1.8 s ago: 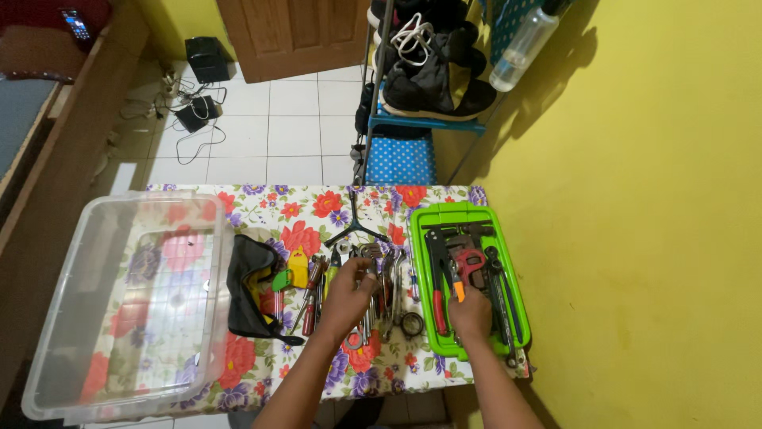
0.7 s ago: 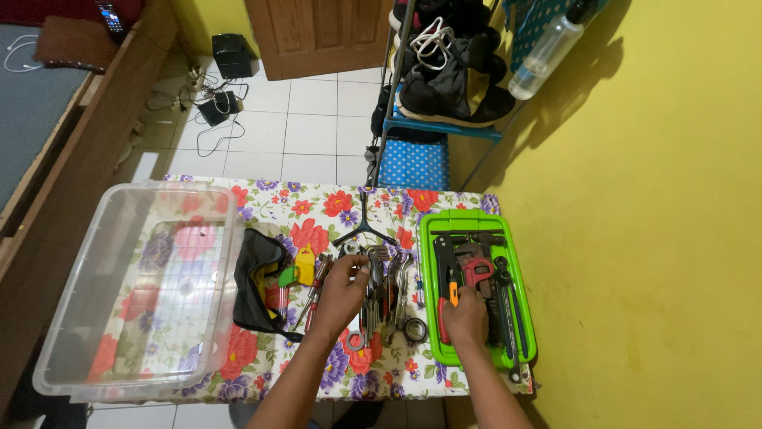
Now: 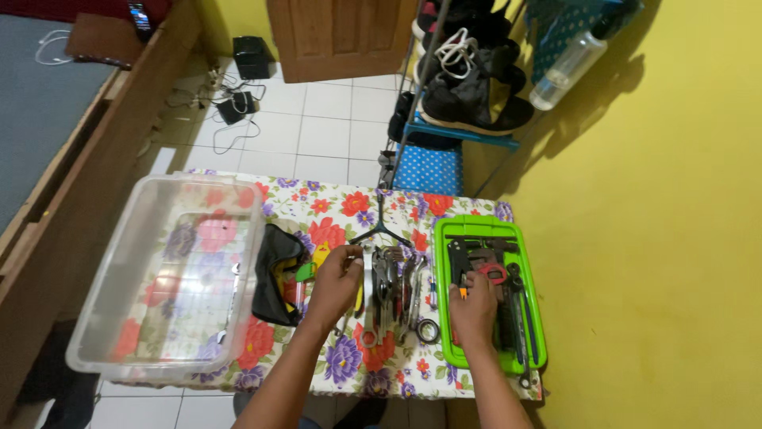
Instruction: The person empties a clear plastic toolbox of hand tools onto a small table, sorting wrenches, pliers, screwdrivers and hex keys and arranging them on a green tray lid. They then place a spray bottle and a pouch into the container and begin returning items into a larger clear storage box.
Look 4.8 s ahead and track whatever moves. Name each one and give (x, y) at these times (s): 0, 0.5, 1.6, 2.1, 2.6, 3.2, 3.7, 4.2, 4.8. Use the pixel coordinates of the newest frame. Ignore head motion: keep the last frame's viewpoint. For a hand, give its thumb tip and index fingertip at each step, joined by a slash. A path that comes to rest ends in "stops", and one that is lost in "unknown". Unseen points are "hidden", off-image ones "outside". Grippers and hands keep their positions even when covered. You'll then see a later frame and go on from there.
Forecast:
silver combination wrench: (229, 303) hidden (237, 279) (221, 287) (306, 269) (493, 300) (514, 315) (517, 314) (511, 319)
left hand: (360, 262)/(359, 250) (222, 259)/(223, 243) (125, 253)/(135, 241) (138, 251)/(148, 241) (245, 242)/(252, 231) (385, 248)/(386, 238) (404, 248)/(405, 241) (394, 247)/(396, 239) (279, 235)/(281, 224)
right hand: (453, 285)/(468, 274) (345, 253)/(357, 240) (242, 301)/(256, 285) (229, 275)/(228, 283) (299, 270)/(310, 255) (483, 306)/(496, 299) (514, 330)/(521, 314) (511, 321)/(525, 306) (355, 258)/(360, 241)

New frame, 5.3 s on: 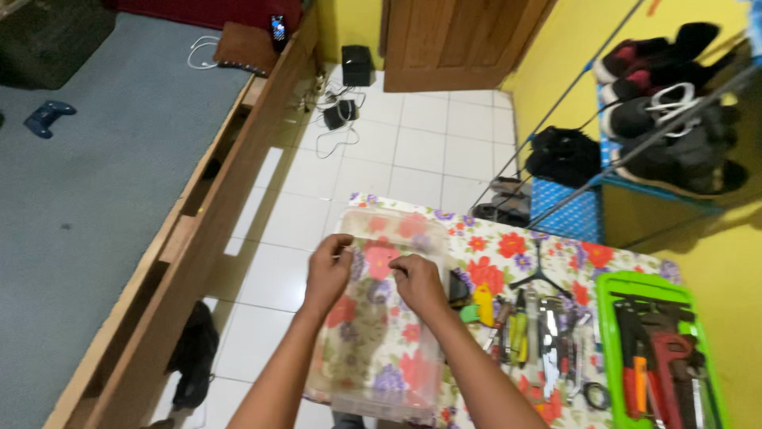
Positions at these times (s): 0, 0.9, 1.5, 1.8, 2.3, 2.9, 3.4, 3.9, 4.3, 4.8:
gray and yellow cloth: (457, 290) (457, 290) (457, 290) (457, 290) (457, 290) (457, 290) (457, 290) (457, 290) (457, 290) (447, 309)
left hand: (348, 250)/(351, 238) (345, 253)/(350, 246) (342, 254)/(348, 247) (343, 254)/(350, 246) (377, 252)/(381, 242) (551, 316)/(551, 306) (606, 339)/(602, 332) (567, 324)/(565, 315) (481, 282)/(481, 274) (343, 271)/(327, 242)
right hand: (397, 270)/(393, 264) (392, 271)/(385, 262) (386, 269)/(382, 255) (388, 272)/(383, 268) (405, 267)/(405, 263) (609, 352)/(608, 348) (676, 405)/(677, 400) (669, 368)/(668, 370) (578, 313)/(579, 307) (435, 315)/(452, 304)

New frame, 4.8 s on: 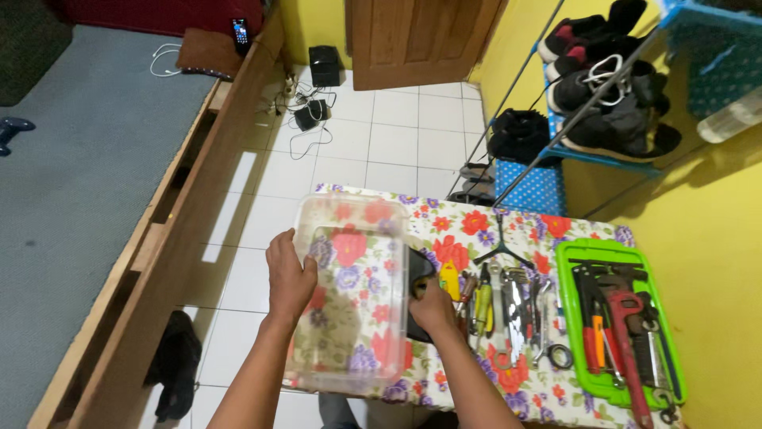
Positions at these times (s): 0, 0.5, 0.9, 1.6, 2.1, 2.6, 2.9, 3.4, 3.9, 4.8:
clear plastic box: (350, 290) (354, 285) (370, 266) (368, 285) (396, 213) stops
gray and yellow cloth: (420, 290) (430, 272) (416, 226) (395, 285) stops
clear spray bottle with black nozzle: (731, 119) (731, 119) (731, 119) (731, 119) (731, 119) (731, 119) (760, 108) outside outside (667, 181)
left hand: (311, 258)/(293, 230) (310, 270)/(298, 272) (325, 264)/(312, 265) (322, 275)/(310, 278) (388, 218)/(370, 189) (549, 133)/(536, 102) (602, 98)/(586, 69) (603, 87)/(588, 62) (596, 86)/(583, 65) (465, 147)/(452, 126)
right hand: (409, 296)/(425, 285) (421, 278)/(431, 277) (411, 255)/(422, 235) (406, 279)/(405, 264) (506, 242)/(511, 230) (678, 194)/(694, 181) (707, 132)/(752, 121) (738, 94)/outside (741, 90)/outside (667, 150)/(637, 155)

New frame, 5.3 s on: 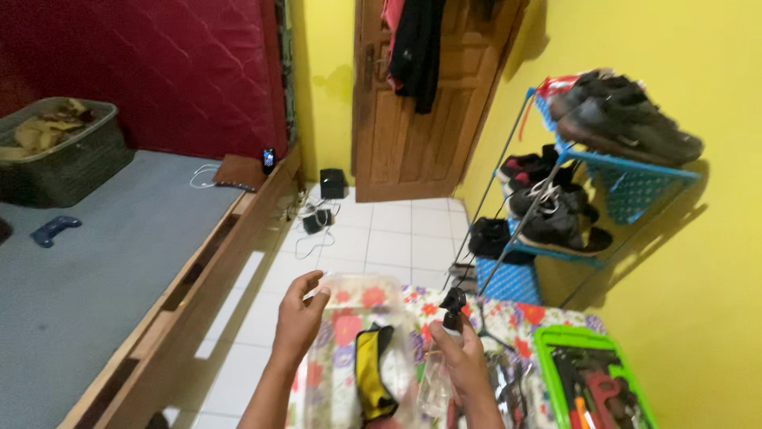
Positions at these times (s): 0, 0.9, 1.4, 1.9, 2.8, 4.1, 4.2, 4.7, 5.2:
clear spray bottle with black nozzle: (442, 357) outside outside (383, 422) (421, 419) outside outside (398, 413) (408, 409)
left hand: (326, 290)/(320, 273) (303, 360)/(295, 341) (297, 361)/(291, 343) (293, 357)/(288, 340) (305, 357)/(301, 341) (300, 363)/(298, 348) (299, 362)/(298, 347) (303, 355)/(300, 339) (303, 352)/(301, 336)
right hand: (434, 325)/(439, 310) (396, 363)/(384, 364) (397, 356)/(380, 375) (395, 346)/(375, 360) (424, 347)/(414, 362) (403, 348)/(389, 372) (407, 344)/(388, 369) (419, 340)/(392, 348) (428, 334)/(410, 350)

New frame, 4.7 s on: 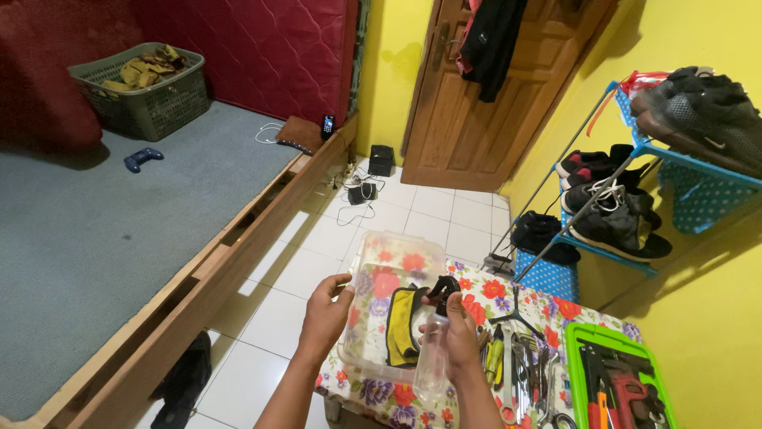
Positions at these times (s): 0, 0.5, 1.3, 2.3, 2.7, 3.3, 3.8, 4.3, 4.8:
clear spray bottle with black nozzle: (433, 349) (441, 351) (447, 351) (445, 359) (441, 343) (464, 351) (564, 330) (726, 273) (738, 231)
left hand: (351, 289)/(349, 277) (352, 285)/(350, 274) (352, 287)/(351, 275) (358, 286)/(358, 275) (343, 281)/(345, 269) (367, 270)/(371, 263) (458, 242)/(456, 234) (584, 196)/(579, 186) (613, 174)/(605, 163)
right hand: (459, 296)/(430, 303) (467, 295)/(445, 310) (476, 301)/(451, 312) (473, 302)/(450, 320) (472, 300)/(451, 306) (495, 319)/(488, 314) (563, 304)/(589, 305) (720, 250)/(742, 249) (739, 212)/(761, 213)

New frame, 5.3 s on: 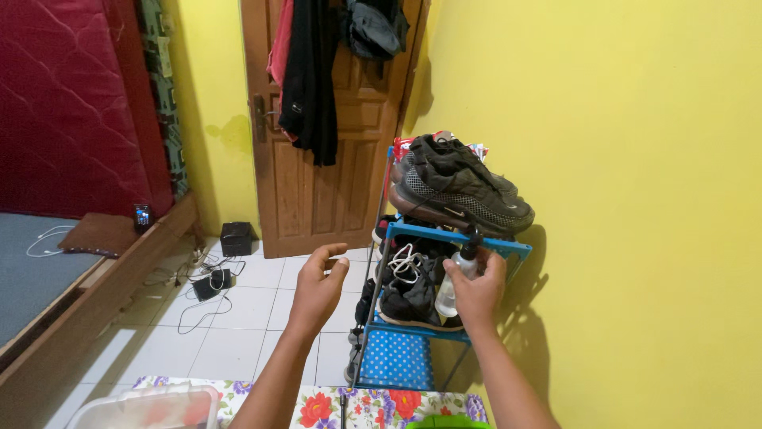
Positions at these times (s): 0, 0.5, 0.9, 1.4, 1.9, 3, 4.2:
clear plastic box: (145, 411) (145, 411) (145, 411) (145, 411) outside outside outside
left hand: (346, 261)/(346, 246) (323, 270)/(324, 258) (289, 293)/(291, 279) (162, 378)/(165, 361) outside/(87, 428) outside/(92, 411) outside/(95, 413)
right hand: (448, 262)/(475, 253) (444, 268)/(473, 258) (439, 298)/(479, 284) (330, 366)/(354, 339) outside outside/(223, 428) outside

